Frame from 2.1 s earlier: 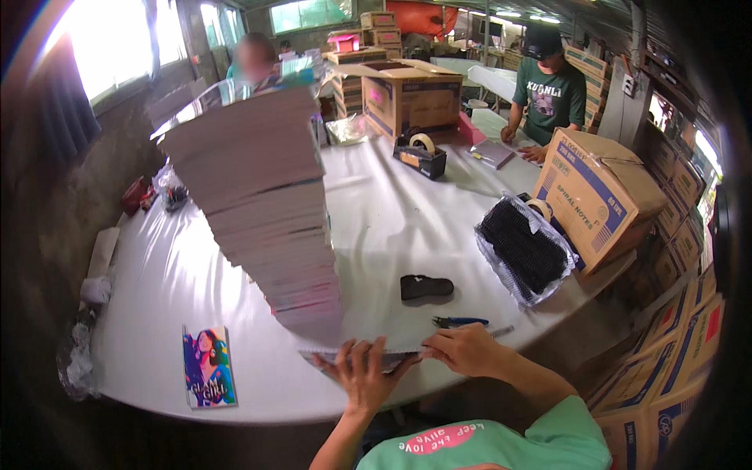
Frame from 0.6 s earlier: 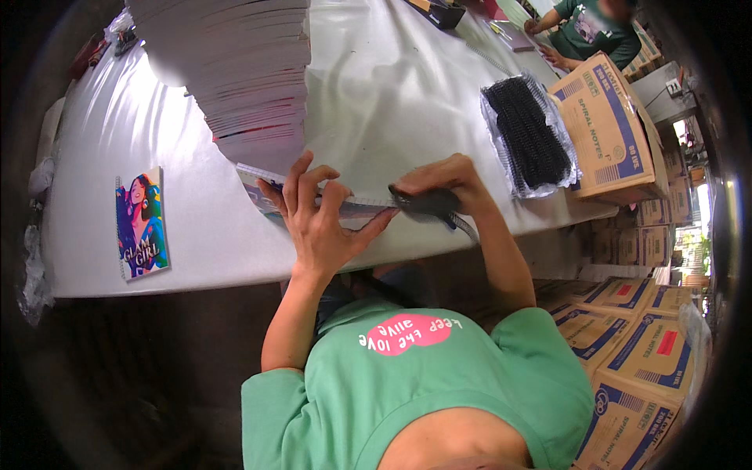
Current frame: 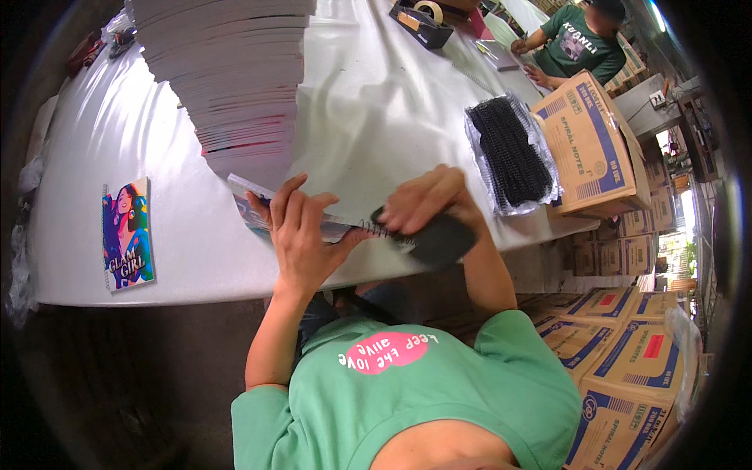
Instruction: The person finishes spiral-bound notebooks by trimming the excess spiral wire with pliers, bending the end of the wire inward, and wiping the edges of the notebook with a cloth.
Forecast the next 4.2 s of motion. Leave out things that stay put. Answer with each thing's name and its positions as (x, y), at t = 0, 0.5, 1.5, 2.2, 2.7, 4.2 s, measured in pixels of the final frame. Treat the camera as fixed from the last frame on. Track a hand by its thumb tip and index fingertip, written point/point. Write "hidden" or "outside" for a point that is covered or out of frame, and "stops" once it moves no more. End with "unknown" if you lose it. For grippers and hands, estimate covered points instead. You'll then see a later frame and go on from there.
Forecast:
black rubber pad: (430, 236) (377, 200) (347, 176) (347, 168) (274, 203) (422, 143)
blue-handled pliers: (413, 219) (413, 219) (413, 219) (413, 219) (413, 219) (348, 289)
Glam Girl notebook: (300, 215) (300, 214) (332, 219) (343, 220) (338, 220) (313, 169)
black spiral wire coil: (397, 233) (436, 235) (398, 219) (382, 210) (360, 215) (329, 161)
left hand: (367, 230)/(333, 202) (367, 230)/(325, 191) (326, 218)/(281, 199) (319, 218)/(245, 182) (309, 224)/(243, 185) (301, 239)/(293, 225)
right hand: (410, 208)/(392, 207) (384, 193)/(370, 183) (353, 194)/(342, 187) (325, 181)/(297, 173) (299, 190)/(269, 188) (359, 323)/(339, 272)

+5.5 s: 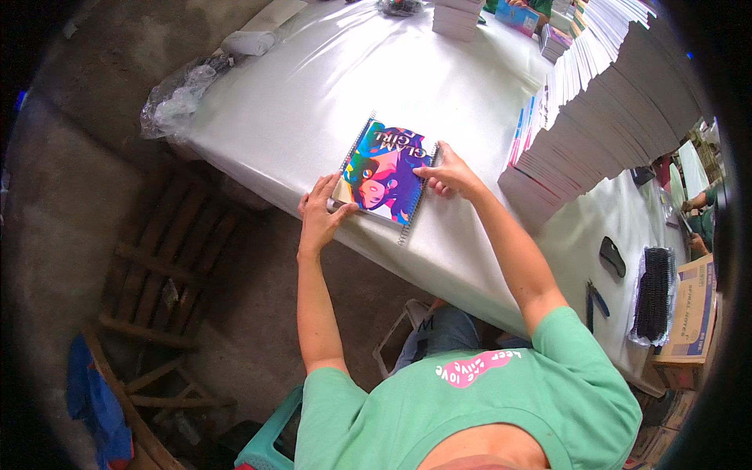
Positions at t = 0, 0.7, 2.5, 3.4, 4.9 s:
Glam Girl notebook: hidden hidden hidden (660, 196) (556, 249)
black spiral wire coil: (421, 192) (423, 195) (478, 201) stops
left hand: (360, 208)/(339, 176) (344, 202)/(341, 182) unknown
right hand: (417, 172)/(444, 145) (413, 163)/(430, 132) unknown

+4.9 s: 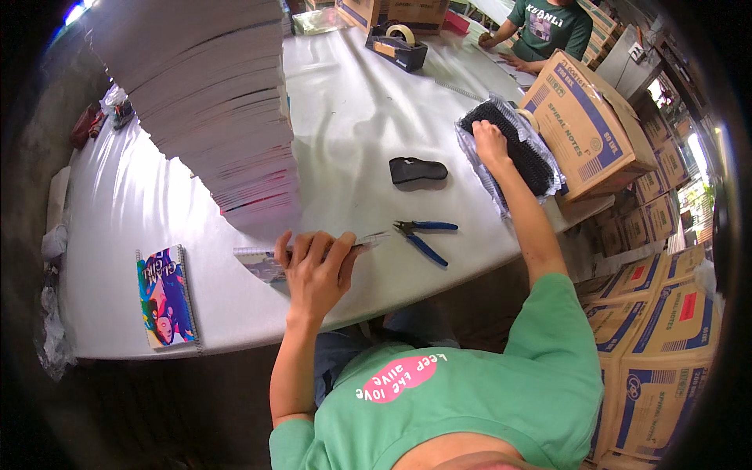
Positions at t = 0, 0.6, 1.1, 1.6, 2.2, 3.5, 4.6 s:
black rubber pad: (417, 170) (417, 170) (417, 170) (417, 170) (417, 170) (417, 170) (360, 223)
Glam Girl notebook: (300, 256) (299, 253) (301, 254) (302, 253) (302, 255) (303, 249) (283, 256)
black spiral wire coil: hidden hidden (431, 208) (406, 227) (425, 214) (380, 225) (410, 249)
left hand: (349, 251)/(349, 238) (351, 247)/(353, 230) (353, 246)/(350, 227) (363, 244)/(351, 232) (366, 243)/(353, 237) (367, 235)/(347, 230) (375, 260)/(319, 219)
right hand: (478, 139)/(478, 128) (495, 127)/(486, 112) (413, 212)/(401, 202) (405, 230)/(385, 228) (390, 241)/(386, 225) (386, 228)/(378, 214) (374, 224)/(367, 228)

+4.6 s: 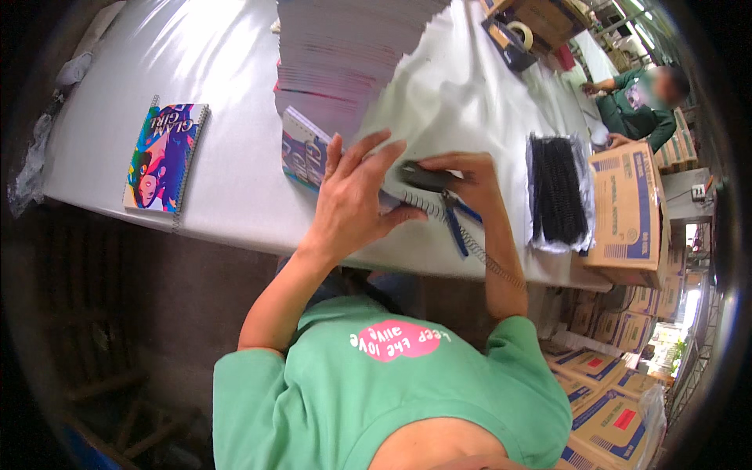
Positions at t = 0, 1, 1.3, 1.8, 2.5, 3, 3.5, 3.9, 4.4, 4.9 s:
black rubber pad: (428, 177) (364, 153) (424, 160) (333, 149) (464, 155) stops
blue-handled pliers: (457, 215) (457, 215) (457, 215) (457, 215) (452, 227) (429, 243) (436, 285) (449, 231) (459, 223) (459, 223)
Glam Girl notebook: (329, 167) (369, 193) (373, 202) (373, 197) (373, 176) (407, 191) (394, 195) (349, 196) (165, 232) (140, 159)
black spiral wire coil: (458, 229) (427, 208) (429, 216) (401, 191) (377, 143) (415, 180) (429, 184) (362, 150) (184, 169) (123, 138)
left hand: (417, 221)/(396, 149) (371, 200)/(324, 162) (367, 197)/(319, 150) (361, 185)/(297, 136) (320, 157)/(317, 152) (376, 202)/(355, 202) (394, 222)/(385, 222) (274, 184)/(274, 173) (123, 236)/(136, 218) (113, 191)/(119, 186)
right hand: (438, 187)/(427, 186) (401, 168)/(385, 155) (394, 159)/(377, 140) (372, 163)/(351, 146) (452, 240)/(477, 217) (420, 284)/(442, 224) (435, 314)/(433, 270) (442, 249)/(455, 216) (262, 197)/(262, 104) (171, 104)/(183, 84)

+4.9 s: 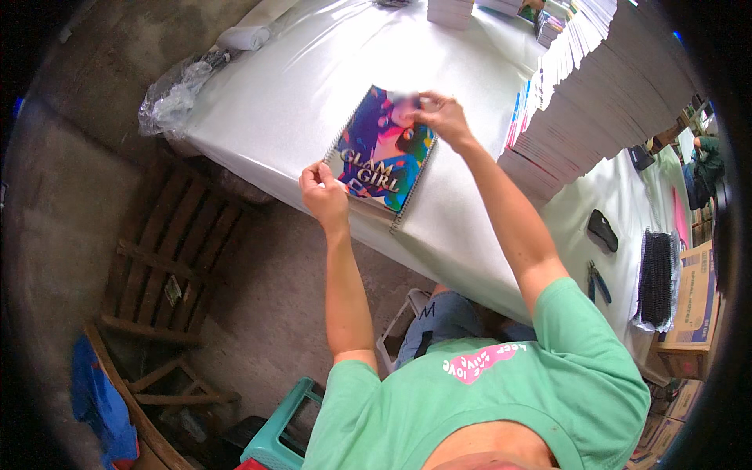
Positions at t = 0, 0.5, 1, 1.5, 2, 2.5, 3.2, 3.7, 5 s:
Glam Girl notebook: (382, 150) (388, 157) (432, 164) stops
Glam Girl notebook: hidden hidden hidden hidden hidden hidden hidden (579, 217) (550, 248)
black spiral wire coil: (348, 123) (360, 136) (368, 137) stops
left hand: (321, 165)/(326, 164) (329, 177)/(321, 168) (641, 56)/outside unknown

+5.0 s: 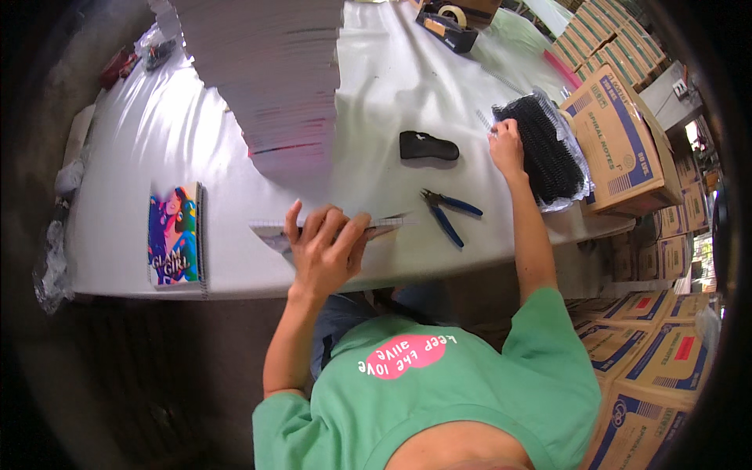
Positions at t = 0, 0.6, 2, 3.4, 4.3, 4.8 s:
black rubber pad: (428, 146) (428, 146) (421, 145) (437, 231) (381, 215) (411, 200)
black spiral wire coil: (491, 126) (434, 199) (444, 230) (408, 230) (432, 225) (416, 232)
left hand: (363, 229)/(364, 219) (407, 222)/(357, 204) (387, 235)/(345, 219) (386, 235)/(340, 212) (362, 233)/(318, 216) (363, 242)/(315, 222)
right hand: (490, 133)/(492, 125) (431, 205)/(423, 192) (440, 154)/(429, 139) (394, 196)/(383, 193) (394, 211)/(384, 201) (392, 196)/(382, 200)

